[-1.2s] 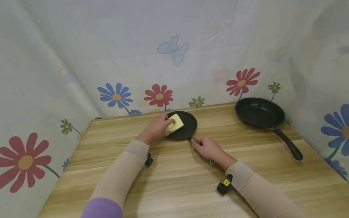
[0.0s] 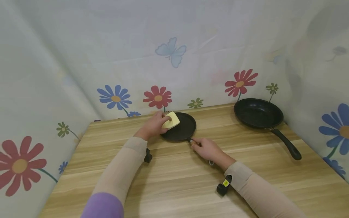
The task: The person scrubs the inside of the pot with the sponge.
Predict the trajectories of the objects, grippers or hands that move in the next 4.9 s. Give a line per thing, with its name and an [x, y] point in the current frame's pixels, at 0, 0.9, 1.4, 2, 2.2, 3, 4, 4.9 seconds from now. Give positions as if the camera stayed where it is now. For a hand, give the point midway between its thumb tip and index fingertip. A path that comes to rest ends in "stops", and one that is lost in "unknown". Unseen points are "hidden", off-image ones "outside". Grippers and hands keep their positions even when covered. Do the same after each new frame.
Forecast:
yellow sponge: [171, 121] [176, 125] [177, 127] [175, 126] [175, 126] [173, 124] [173, 118] [175, 128]

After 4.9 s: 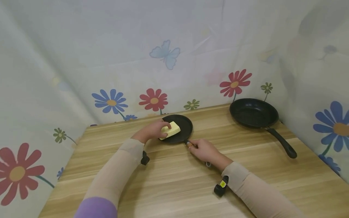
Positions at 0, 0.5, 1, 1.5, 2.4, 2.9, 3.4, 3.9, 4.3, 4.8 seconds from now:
yellow sponge: [171, 130] [170, 126] [167, 120] [168, 117] [174, 114] [184, 117] [183, 126] [183, 124] [179, 121] [174, 120]
left hand: [166, 132] [165, 129] [163, 122] [164, 119] [170, 118] [179, 120] [178, 127] [178, 123] [175, 121] [170, 120]

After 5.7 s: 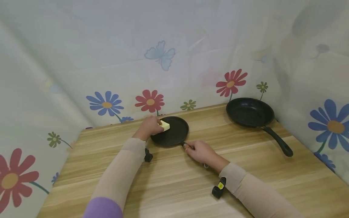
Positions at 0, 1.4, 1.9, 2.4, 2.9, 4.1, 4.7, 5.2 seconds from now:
yellow sponge: [164, 126] [167, 123] [179, 123] [181, 133] [166, 135] [114, 146] [108, 148] [106, 149]
flat black pan with wooden handle: [170, 131] [172, 131] [172, 129] [172, 128] [182, 123] [201, 122] stops
left hand: [159, 126] [162, 127] [175, 125] [176, 133] [161, 135] [111, 145] [105, 147] [103, 147]
right hand: [181, 146] [182, 149] [184, 149] [182, 146] [189, 143] [206, 140] [208, 140] [244, 117]

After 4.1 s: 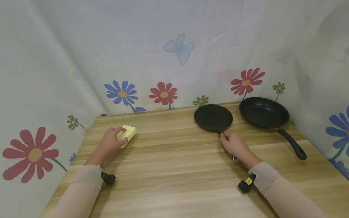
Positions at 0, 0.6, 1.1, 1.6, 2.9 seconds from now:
yellow sponge: [127, 134] [122, 137] [120, 137] [117, 138] hidden
left hand: [124, 133] [119, 135] [117, 135] [114, 137] unknown
right hand: [217, 136] [219, 137] [258, 117] [281, 130] unknown

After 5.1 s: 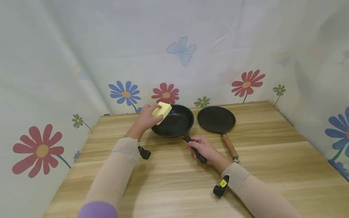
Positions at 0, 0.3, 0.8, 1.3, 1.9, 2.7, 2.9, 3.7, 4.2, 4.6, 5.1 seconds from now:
yellow sponge: [162, 111] [170, 111] [178, 113] [183, 117] [187, 119] [190, 122] [190, 123] [186, 129] [181, 132] [176, 133] [180, 133]
left hand: [159, 112] [166, 111] [174, 113] [178, 117] [184, 123] [183, 128] [180, 129] [180, 132] [174, 133] [171, 133] [176, 133]

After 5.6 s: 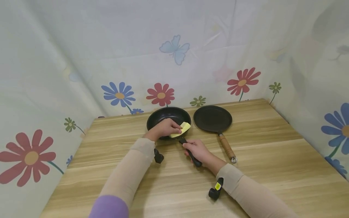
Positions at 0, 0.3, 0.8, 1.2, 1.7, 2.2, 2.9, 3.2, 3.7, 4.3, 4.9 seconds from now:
yellow sponge: [182, 129] [184, 126] [185, 122] [185, 121] [184, 118] [180, 116] [173, 116] [170, 116] [166, 119] [164, 119] [165, 117]
left hand: [178, 130] [181, 127] [182, 123] [183, 122] [181, 119] [177, 119] [169, 120] [165, 121] [160, 124] [159, 124] [159, 119]

